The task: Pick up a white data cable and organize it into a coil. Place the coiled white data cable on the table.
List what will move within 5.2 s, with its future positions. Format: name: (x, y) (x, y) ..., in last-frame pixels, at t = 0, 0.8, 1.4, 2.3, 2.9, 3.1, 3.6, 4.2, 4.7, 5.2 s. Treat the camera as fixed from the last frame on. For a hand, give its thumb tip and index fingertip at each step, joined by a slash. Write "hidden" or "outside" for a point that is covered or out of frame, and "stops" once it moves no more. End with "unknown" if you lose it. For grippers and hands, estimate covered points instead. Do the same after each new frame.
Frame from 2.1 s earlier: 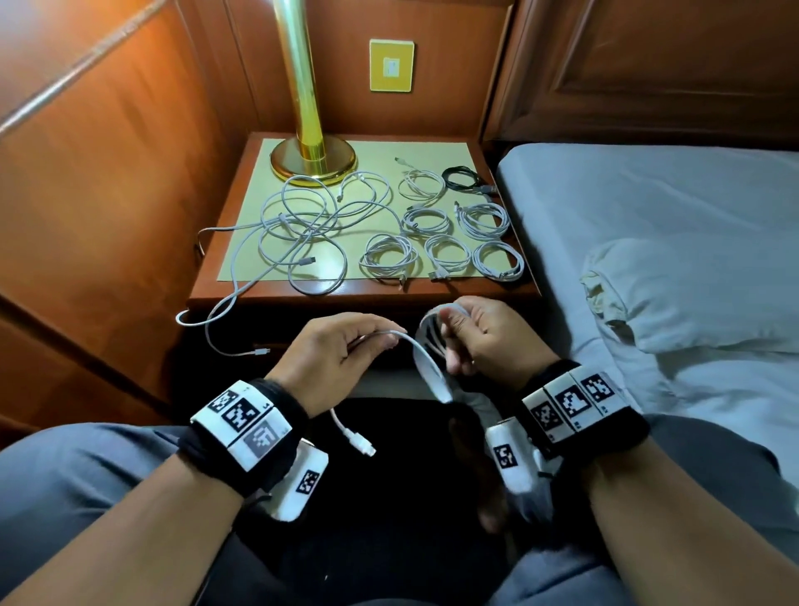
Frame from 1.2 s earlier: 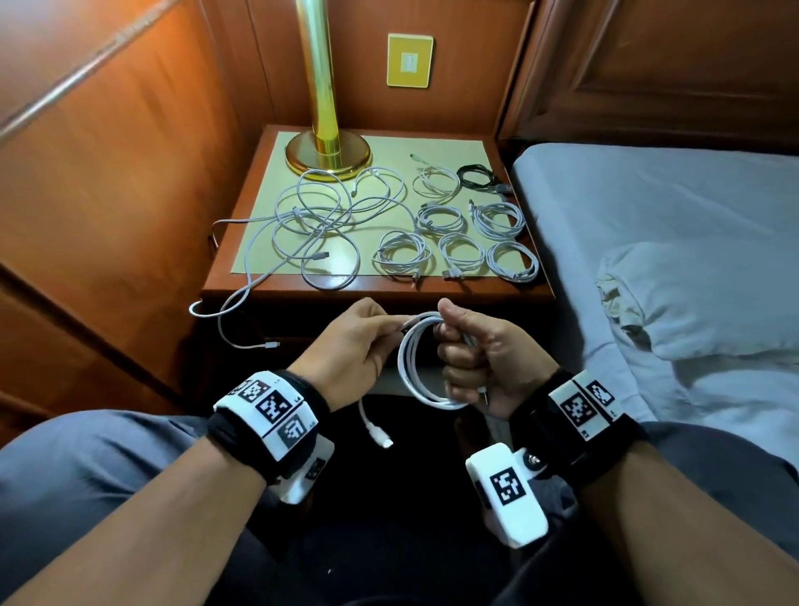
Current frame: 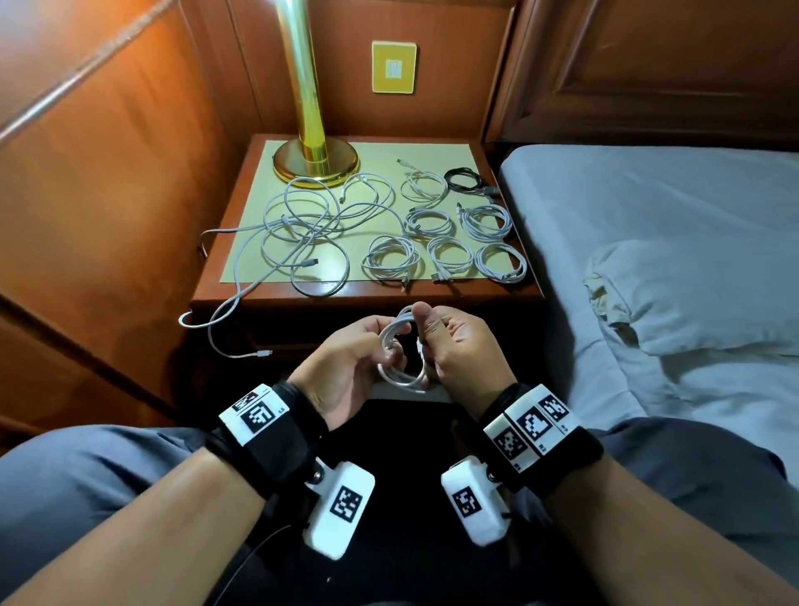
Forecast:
white data cable: (403, 350) (431, 321) (419, 313) (411, 310) (438, 221) (444, 179) (427, 160) (393, 157) (385, 162) (363, 171)
white data cable: (306, 226) (306, 226) (306, 226) (306, 226) (306, 226) (306, 226) (339, 153) (307, 171) stops
left hand: (391, 359)/(409, 331) (383, 341)/(390, 334) (396, 329)/(391, 307) (382, 315)/(382, 309) (363, 255)/(359, 254) (358, 220)/(356, 219) (332, 179)/(337, 170) (355, 220)/(349, 207) (340, 223)/(337, 227) (329, 220)/(324, 217)
right hand: (417, 303)/(411, 338) (469, 276)/(458, 314) (465, 272)/(443, 316) (437, 299)/(433, 304) (464, 229)/(459, 236) (468, 195)/(465, 202) (453, 183)/(452, 190) (423, 180)/(422, 190) (411, 187)/(411, 197) (388, 199)/(389, 210)

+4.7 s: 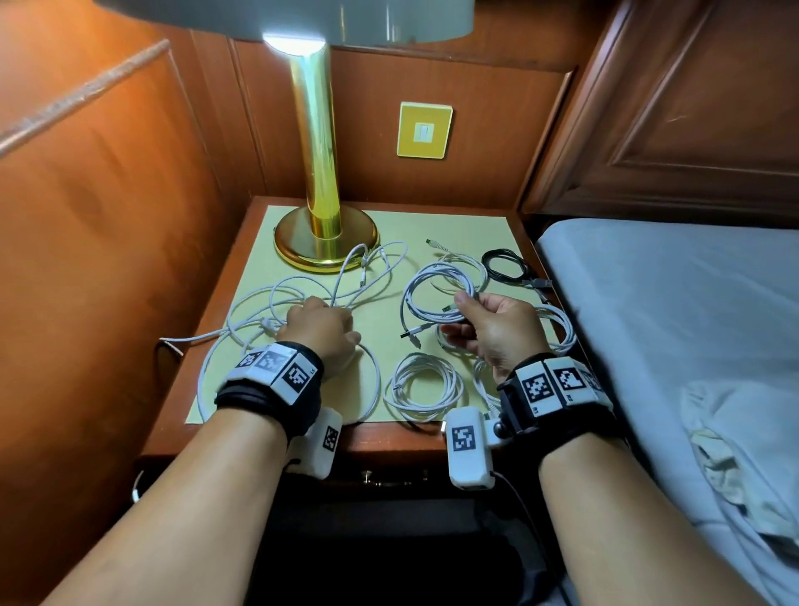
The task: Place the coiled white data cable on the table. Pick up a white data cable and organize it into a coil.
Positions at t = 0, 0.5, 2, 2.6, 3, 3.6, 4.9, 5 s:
white data cable: (438, 295) (405, 303) (400, 322) (412, 322) stops
white data cable: (318, 297) (317, 288) (254, 248) (139, 242) (53, 357) (125, 313) (83, 147) outside
left hand: (355, 329)/(350, 329) (341, 323)/(335, 314) (261, 244)/(278, 237) (172, 209)/(137, 188) (89, 289)/(106, 267) (206, 305)/(222, 306) unknown
right hand: (454, 295)/(454, 306) (421, 303)/(421, 317) (391, 308)/(407, 292) (298, 318)/(298, 328) (306, 261)/(299, 227) (337, 266)/(299, 203) (185, 391)/(170, 397) (224, 335)/(204, 349)

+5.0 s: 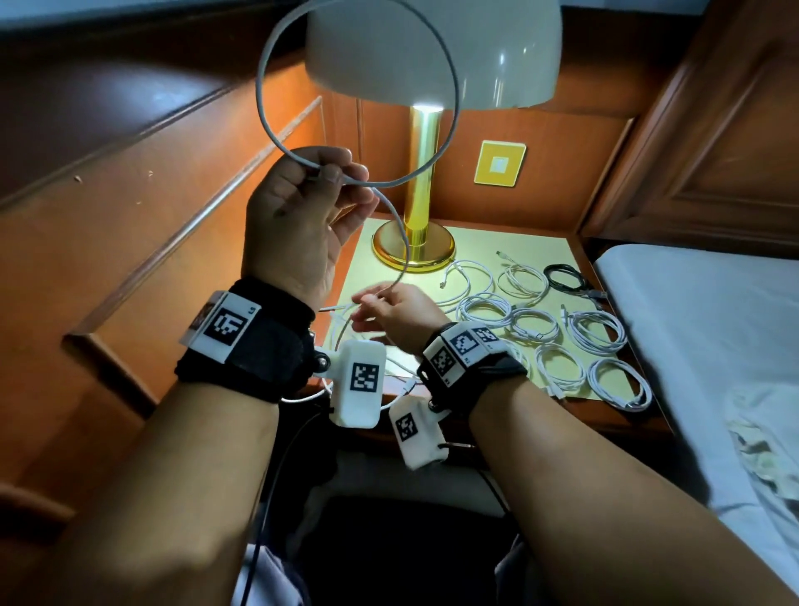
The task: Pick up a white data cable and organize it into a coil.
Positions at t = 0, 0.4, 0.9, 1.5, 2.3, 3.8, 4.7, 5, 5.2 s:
white data cable: (362, 175) (336, 241) (343, 255) (352, 283) (343, 253) (500, 571) (519, 484) (531, 528) (520, 518)
left hand: (336, 183)/(349, 170) (304, 239)/(319, 233) (308, 253)/(322, 251) (323, 307)/(343, 320) (305, 246)/(314, 248) (474, 499)/(468, 494) (472, 477)/(495, 484) (520, 488)/(508, 464) (512, 475)/(499, 489)
right hand: (364, 296)/(351, 304) (393, 264)/(387, 251) (400, 275)/(384, 274) (411, 268)/(393, 262) (404, 245)/(396, 240) (560, 535)/(544, 543) (614, 446)/(578, 420) (549, 514)/(514, 519) (547, 496)/(518, 499)

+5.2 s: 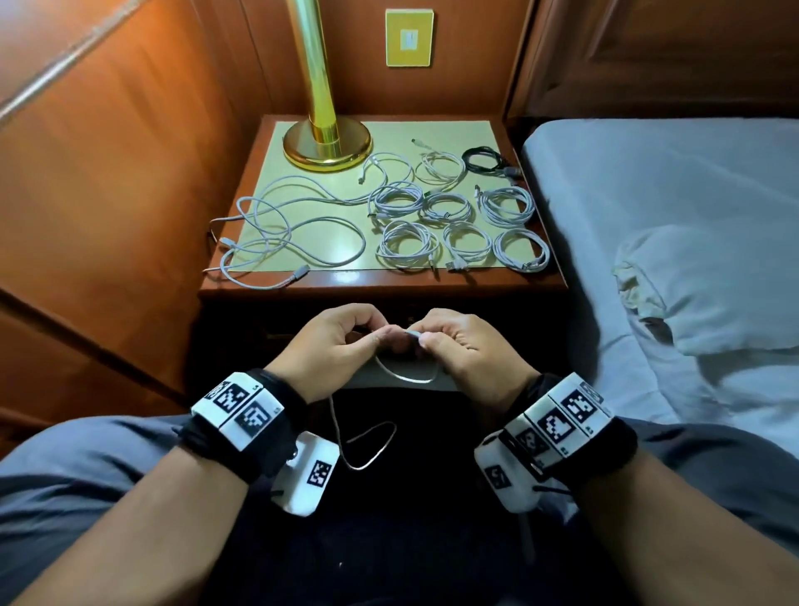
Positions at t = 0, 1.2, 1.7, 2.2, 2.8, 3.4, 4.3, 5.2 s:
white data cable: (403, 360) (397, 319) (403, 332) (401, 332) (476, 256) (409, 330) (454, 291) (428, 365)
left hand: (397, 327)/(389, 342) (377, 308)/(367, 314) (385, 305)/(387, 317) (379, 301)/(384, 314) (322, 277)/(331, 274) (409, 336)/(394, 331) (348, 299)/(361, 296) (400, 326)/(396, 324)
right hand: (420, 335)/(400, 345) (432, 322)/(428, 313) (419, 330)/(425, 326) (419, 342)/(428, 334) (521, 233)/(509, 241) (415, 316)/(417, 331) (491, 242)/(502, 272) (408, 319)/(416, 342)

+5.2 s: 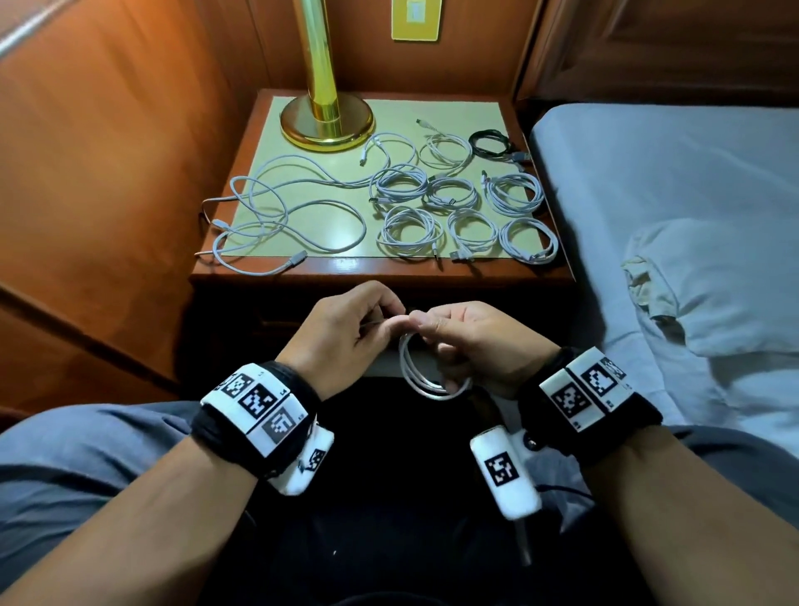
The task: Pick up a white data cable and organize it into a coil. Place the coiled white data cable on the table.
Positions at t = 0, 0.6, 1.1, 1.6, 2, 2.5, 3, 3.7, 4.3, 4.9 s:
white data cable: (431, 361) (436, 325) (447, 306) (424, 322) (417, 322) (415, 308) (450, 297) (435, 303) (416, 290) (438, 259)
left hand: (402, 319)/(397, 317) (388, 300)/(395, 300) (392, 327)/(401, 322) (390, 300)/(396, 297) (407, 326)/(390, 308) (408, 329)/(388, 323) (387, 333)/(386, 328) (417, 321)/(419, 323) (384, 280)/(383, 278) (335, 257)/(338, 251)
right hand: (412, 313)/(419, 336) (453, 269)/(457, 295) (474, 256)/(476, 283) (444, 278)/(442, 308) (436, 285)/(428, 309) (433, 281)/(424, 299) (475, 260)/(462, 273) (467, 264)/(455, 284) (443, 278)/(437, 300) (470, 247)/(460, 267)

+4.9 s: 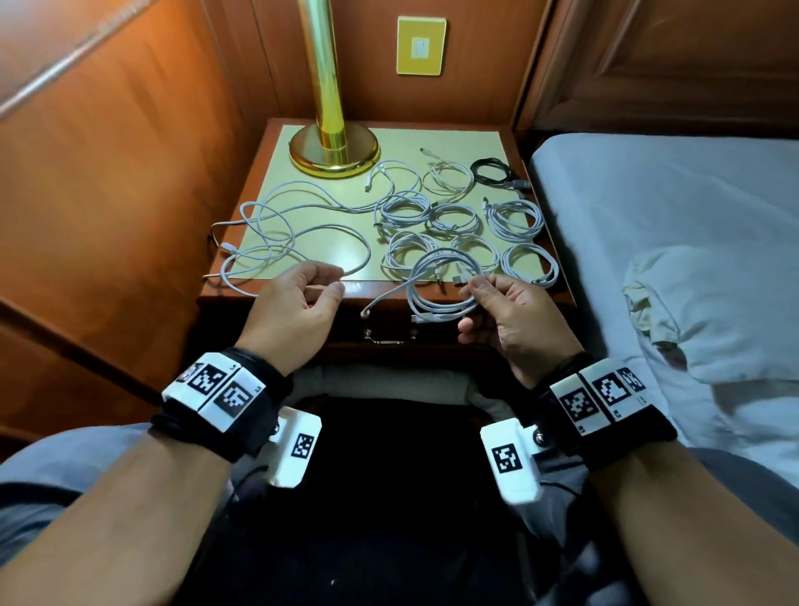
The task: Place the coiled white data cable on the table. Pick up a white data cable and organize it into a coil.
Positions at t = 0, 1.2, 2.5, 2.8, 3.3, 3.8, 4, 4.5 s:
white data cable: (441, 285) (433, 151) (399, 138) (384, 143) (409, 116) (374, 162) (370, 165) (363, 159)
tangled white data cables: (290, 237) (309, 221) (262, 226) (261, 225) (260, 225) (259, 225) (261, 223) (272, 220)
left hand: (340, 282)/(344, 275) (317, 216)/(325, 220) (256, 218)/(256, 232) (255, 218)/(258, 229) (255, 218)/(259, 227) (255, 216)/(259, 229) (263, 213)/(263, 227) (296, 211)/(294, 217)
right hand: (472, 273)/(462, 293) (467, 159)/(449, 170) (423, 148)/(412, 154) (413, 152)/(402, 160) (431, 123)/(422, 133) (387, 167)/(388, 174) (380, 168)/(385, 176) (294, 195)/(318, 216)

